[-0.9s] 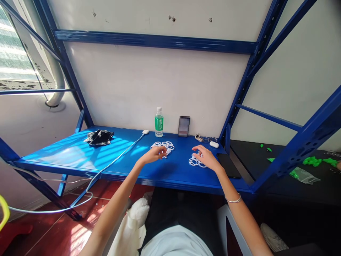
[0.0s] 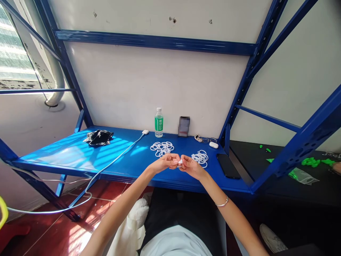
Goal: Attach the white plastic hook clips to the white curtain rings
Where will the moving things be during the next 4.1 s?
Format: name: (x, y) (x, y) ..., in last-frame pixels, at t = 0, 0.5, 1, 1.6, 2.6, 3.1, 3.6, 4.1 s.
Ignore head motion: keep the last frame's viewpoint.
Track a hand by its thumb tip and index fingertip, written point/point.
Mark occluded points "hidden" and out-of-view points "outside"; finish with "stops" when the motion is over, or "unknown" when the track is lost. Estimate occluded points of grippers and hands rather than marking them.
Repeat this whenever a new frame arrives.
white plastic curtain ring: (180, 163) (180, 161) (182, 155) (195, 156) hidden hidden hidden hidden
white plastic curtain ring: hidden hidden hidden (162, 156) (181, 162) (182, 161) (180, 155) (196, 155)
left hand: (178, 162)/(179, 165) (176, 160)/(178, 163) (171, 148)/(174, 149) (164, 158)/(163, 158) (182, 157)/(182, 163) (182, 158)/(175, 164) (175, 152)/(178, 153) (156, 156)/(156, 157)
right hand: (183, 160)/(184, 164) (184, 158)/(185, 164) (184, 155)/(185, 159) (196, 155)/(199, 159) (182, 161)/(183, 164) (185, 161)/(186, 164) (186, 153)/(183, 159) (198, 153)/(199, 157)

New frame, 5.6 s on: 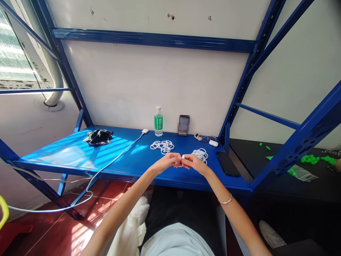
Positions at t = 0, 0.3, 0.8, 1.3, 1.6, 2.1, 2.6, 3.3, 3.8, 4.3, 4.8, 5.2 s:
white plastic curtain ring: (181, 159) (183, 159) (182, 155) (199, 151) hidden hidden hidden hidden hidden hidden hidden hidden
white plastic curtain ring: hidden hidden hidden hidden (157, 146) (176, 148) (181, 152) (181, 157) (180, 153) (197, 147) hidden hidden
left hand: (183, 156)/(179, 163) (182, 158)/(176, 165) (180, 156)/(182, 160) (159, 152)/(160, 150) (159, 150)/(160, 151) (172, 148)/(177, 144) (178, 153)/(182, 150) (180, 153)/(177, 159) (175, 151)/(171, 157) (167, 152)/(169, 151) (165, 155)/(168, 155) (173, 152)/(173, 153)
right hand: (181, 159)/(183, 166) (186, 160)/(189, 165) (186, 153)/(188, 160) (200, 150)/(200, 153) (199, 150)/(199, 154) (192, 151)/(190, 148) (183, 155)/(183, 158) (185, 154)/(186, 161) (186, 153)/(189, 159) (197, 146)/(197, 151) (198, 149)/(199, 153) (194, 148)/(194, 151)

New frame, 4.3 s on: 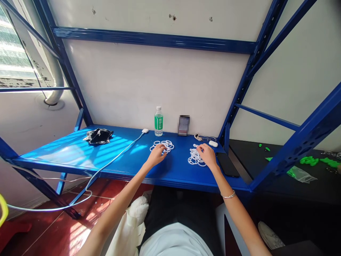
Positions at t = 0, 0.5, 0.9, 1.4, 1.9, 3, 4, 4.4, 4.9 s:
white plastic curtain ring: hidden (166, 151) (173, 153) (178, 161) (178, 159) (191, 149) hidden hidden hidden
left hand: (166, 152)/(169, 151) (165, 154)/(168, 154) (173, 152)/(173, 153) (182, 159)/(180, 160) (179, 154)/(180, 159) (170, 153)/(171, 151) (178, 154)/(179, 157) (181, 156)/(178, 163) (176, 150)/(172, 158)
right hand: (197, 146)/(197, 151) (198, 150)/(199, 153) (194, 149)/(194, 151) (180, 159)/(182, 161) (182, 160)/(181, 162) (192, 148)/(192, 153) (183, 154)/(180, 153) (182, 158)/(183, 163) (185, 152)/(188, 160)

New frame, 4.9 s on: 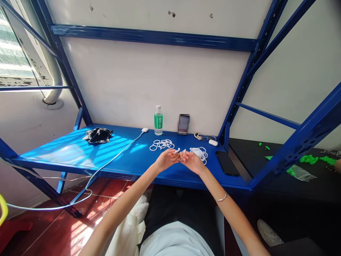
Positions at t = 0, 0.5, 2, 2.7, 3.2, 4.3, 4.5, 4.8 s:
white plastic curtain ring: (181, 152) (198, 145) hidden hidden hidden hidden hidden hidden
white plastic curtain ring: (153, 148) hidden (179, 151) (181, 159) (180, 155) (184, 160) stops
left hand: (175, 149)/(171, 157) (158, 150)/(158, 148) (177, 151)/(176, 153) (181, 155)/(174, 163) (177, 150)/(169, 162) (172, 156)/(173, 150) stops
right hand: (185, 151)/(188, 158) (197, 145)/(197, 150) (182, 153)/(179, 153) (182, 158)/(184, 162) (186, 158)/(189, 161) (184, 161)/(185, 164) stops

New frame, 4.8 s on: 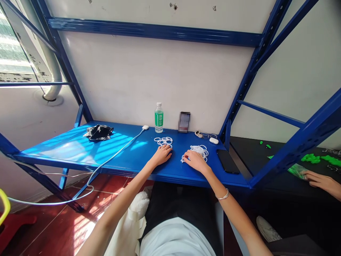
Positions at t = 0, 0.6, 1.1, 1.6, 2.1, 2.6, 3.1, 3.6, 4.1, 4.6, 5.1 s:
white plastic curtain ring: (166, 147) (176, 157) (179, 152) (180, 157) (183, 156) (181, 153) (186, 156) hidden hidden hidden hidden
white plastic curtain ring: hidden hidden hidden hidden hidden hidden hidden (167, 149) (180, 155) (181, 153) (182, 154)
left hand: (171, 153)/(173, 150) (181, 154)/(182, 152) (180, 150)/(181, 146) (182, 152)/(181, 152) (181, 153)/(179, 155) (176, 149)/(180, 146) (165, 151)/(167, 145) (167, 151)/(168, 153) (180, 150)/(180, 158) (182, 150)/(182, 155) (184, 152)/(182, 158)

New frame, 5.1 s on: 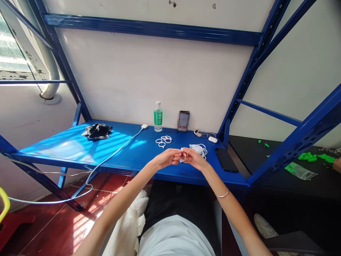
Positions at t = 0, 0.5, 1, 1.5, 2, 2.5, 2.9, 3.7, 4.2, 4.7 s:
white plastic curtain ring: (162, 145) (162, 145) (162, 145) (162, 145) (162, 145) (179, 151) (180, 154) (180, 151) stops
left hand: (183, 150)/(181, 157) (178, 148)/(172, 156) (162, 142)/(163, 158) (166, 139)/(176, 144) (162, 149)/(163, 148) (177, 152)/(176, 153) (181, 151)/(180, 154) (178, 147)/(175, 153) (165, 144)/(167, 142) (162, 147)/(164, 148)
right hand: (183, 149)/(186, 157) (186, 148)/(192, 156) (189, 156)/(177, 161) (187, 145)/(183, 150) (185, 152)/(184, 156) (180, 152)/(177, 149) (181, 152)/(181, 156) (188, 146)/(193, 156) (184, 149)/(186, 156) (185, 153)/(186, 155)

